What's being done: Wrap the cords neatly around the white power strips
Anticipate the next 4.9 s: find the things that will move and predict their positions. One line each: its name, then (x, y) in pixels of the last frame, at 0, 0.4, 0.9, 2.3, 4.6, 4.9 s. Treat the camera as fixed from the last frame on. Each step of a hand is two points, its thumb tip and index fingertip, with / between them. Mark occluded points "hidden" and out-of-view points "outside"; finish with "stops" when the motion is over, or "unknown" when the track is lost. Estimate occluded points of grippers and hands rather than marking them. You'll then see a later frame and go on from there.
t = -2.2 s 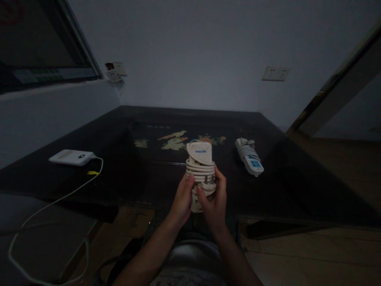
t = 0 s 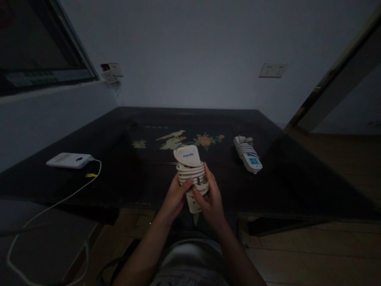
cream Philips power strip with wrapped cord: (192, 176) (187, 174) (188, 175) (194, 174) (231, 152) (231, 153)
left hand: (193, 178)/(193, 168) (193, 178)/(186, 168) (178, 172)/(182, 164) (179, 160)/(189, 157) unknown
right hand: (194, 188)/(205, 164) (195, 186)/(201, 170) (195, 187)/(199, 169) (201, 189)/(210, 166) (230, 165)/(233, 152) (229, 162)/(235, 152)

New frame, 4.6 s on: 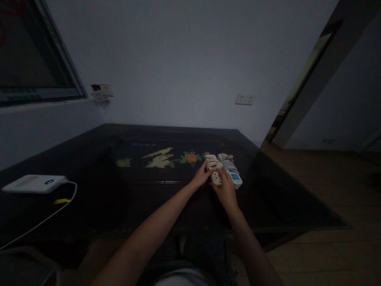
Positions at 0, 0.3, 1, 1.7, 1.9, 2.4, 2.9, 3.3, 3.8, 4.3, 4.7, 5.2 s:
right hand: (213, 182)/(216, 169) (213, 179)/(217, 169) (172, 166)/(170, 164) stops

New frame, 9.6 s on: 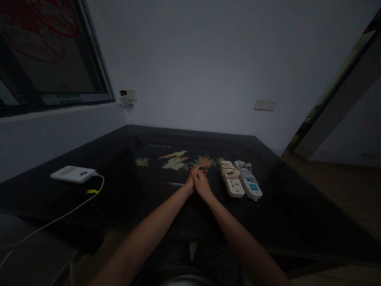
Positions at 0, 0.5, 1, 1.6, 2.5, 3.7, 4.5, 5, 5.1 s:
cream Philips power strip with wrapped cord: (232, 178) (232, 178) (232, 178) (232, 178) (232, 178) (229, 176) (210, 168) (207, 166) (206, 166)
left hand: (200, 166)/(203, 165) (200, 165)/(203, 165) (200, 166)/(203, 165) (201, 165)/(203, 166) (197, 164)/(201, 164) (209, 169)/(210, 171) (209, 168)/(210, 166) (206, 166)/(203, 162) (206, 165)/(202, 161)
right hand: (192, 171)/(189, 168) (192, 171)/(189, 168) (192, 171)/(189, 168) (192, 171)/(189, 168) (191, 173)/(190, 169) (222, 181)/(229, 168) (210, 179)/(213, 160) (211, 172)/(218, 160) (210, 172)/(217, 162)

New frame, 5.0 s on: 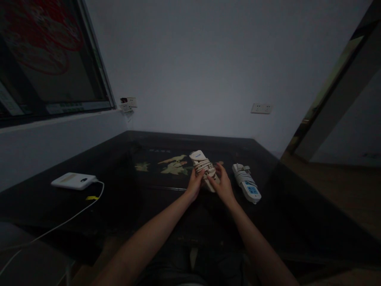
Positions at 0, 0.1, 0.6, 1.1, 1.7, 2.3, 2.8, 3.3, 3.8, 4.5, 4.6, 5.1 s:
cream Philips power strip with wrapped cord: (205, 170) (205, 169) (205, 168) (204, 169) (202, 170) (203, 170) (203, 171) (206, 175) (211, 176) (218, 175) (221, 176) (226, 178)
left hand: (205, 169)/(202, 166) (204, 169)/(201, 165) (208, 172)/(204, 165) (208, 172)/(204, 166) (203, 169)/(201, 166) (206, 171)/(202, 167) (206, 171)/(203, 167) (206, 172)/(204, 170) (209, 173)/(210, 171) (215, 180)/(212, 173) (217, 184)/(214, 174) (219, 191)/(222, 182)
right hand: (209, 176)/(216, 164) (209, 176)/(216, 165) (209, 176)/(213, 166) (210, 176)/(213, 164) (209, 176)/(212, 170) (209, 176)/(213, 171) (209, 176)/(213, 172) (207, 178)/(212, 166) (212, 176)/(215, 167) (219, 175)/(223, 166) (221, 174)/(226, 166) (225, 175)/(230, 168)

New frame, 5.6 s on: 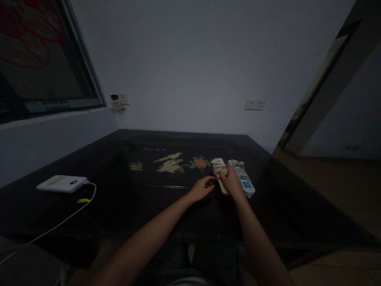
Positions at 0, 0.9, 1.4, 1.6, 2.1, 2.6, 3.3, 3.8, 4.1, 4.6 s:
cream Philips power strip with wrapped cord: (221, 174) (206, 171) (202, 166) (201, 167) (201, 167) (201, 167) (201, 167) (195, 165) (193, 163) (182, 159)
left hand: (214, 187)/(217, 180) (207, 171)/(207, 168) (205, 170)/(199, 164) (205, 170)/(198, 164) (205, 171)/(199, 164) (205, 170)/(198, 164) (204, 169)/(199, 165) (198, 166)/(194, 164) (195, 164)/(192, 162) (176, 156)/(183, 154)
right hand: (221, 171)/(225, 165) (209, 173)/(211, 162) (207, 172)/(212, 168) (207, 172)/(210, 168) (207, 173)/(210, 171) (208, 174)/(211, 172) (206, 175)/(211, 174) (203, 178)/(206, 173) (202, 179)/(202, 172) (203, 178)/(201, 171)

